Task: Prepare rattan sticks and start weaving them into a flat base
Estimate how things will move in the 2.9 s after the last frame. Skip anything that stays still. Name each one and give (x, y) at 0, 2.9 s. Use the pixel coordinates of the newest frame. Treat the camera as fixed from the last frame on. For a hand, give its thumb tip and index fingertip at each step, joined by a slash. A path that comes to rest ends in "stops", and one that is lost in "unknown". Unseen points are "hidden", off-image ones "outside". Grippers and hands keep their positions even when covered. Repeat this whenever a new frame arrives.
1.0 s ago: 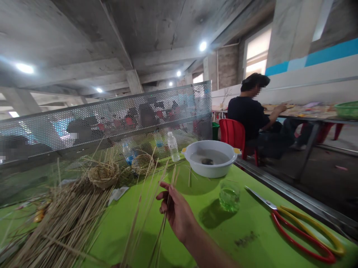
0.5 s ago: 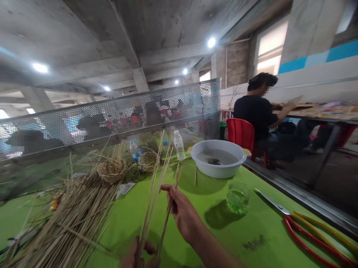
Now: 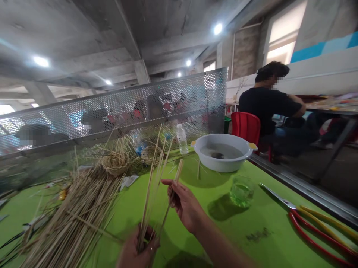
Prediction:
bundle of rattan sticks: (171, 201) (180, 206)
right hand: (172, 181)/(163, 182) (183, 177)/(179, 184)

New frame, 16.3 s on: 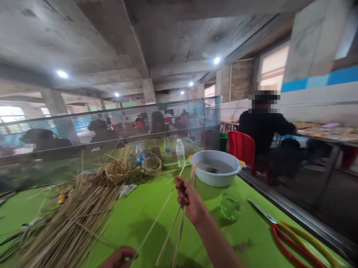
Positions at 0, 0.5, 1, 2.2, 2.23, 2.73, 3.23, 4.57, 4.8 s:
bundle of rattan sticks: (181, 208) (183, 204) (182, 209) (110, 185) (108, 184) (94, 209) (112, 229) (172, 251) (179, 252)
right hand: (184, 180)/(178, 180) (190, 177)/(182, 179) (188, 177)/(183, 185) (128, 226)/(117, 231) (128, 229)/(118, 235) (156, 261)/outside (136, 223)/(143, 202) (173, 253)/(171, 252) (185, 255)/(194, 264)

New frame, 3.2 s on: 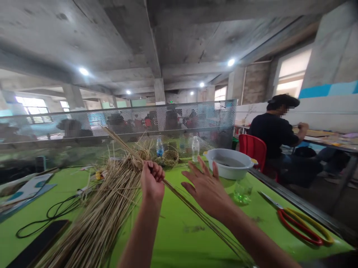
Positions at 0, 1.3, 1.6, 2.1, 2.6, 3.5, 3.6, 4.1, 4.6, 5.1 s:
bundle of rattan sticks: (167, 183) (205, 203) (211, 203) (220, 200) (215, 181) (254, 202) (258, 205) (288, 241) outside outside
red and yellow scissors: (288, 216) (288, 216) (288, 216) (288, 216) (301, 228) (331, 254) outside outside outside outside
left hand: (148, 158)/(152, 168) (206, 204)/(206, 188) (207, 202)/(205, 208) (217, 201)/(216, 208) (219, 184)/(215, 194) (264, 206)/(251, 216) (268, 210)/(255, 220) (299, 247)/(287, 258) outside outside
right hand: (182, 182)/(181, 173) (206, 204)/(203, 206) (216, 203)/(221, 210) (227, 200)/(227, 205) unknown

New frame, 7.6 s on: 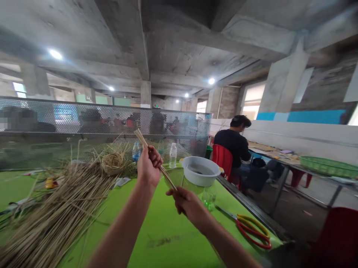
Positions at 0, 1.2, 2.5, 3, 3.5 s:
bundle of rattan sticks: (162, 170) (182, 169) hidden hidden (203, 171)
left hand: (150, 142)/(153, 150) (191, 164)/(190, 176) (190, 170)/(191, 165) unknown
right hand: (171, 193)/(167, 195) (175, 187)/(176, 191) unknown

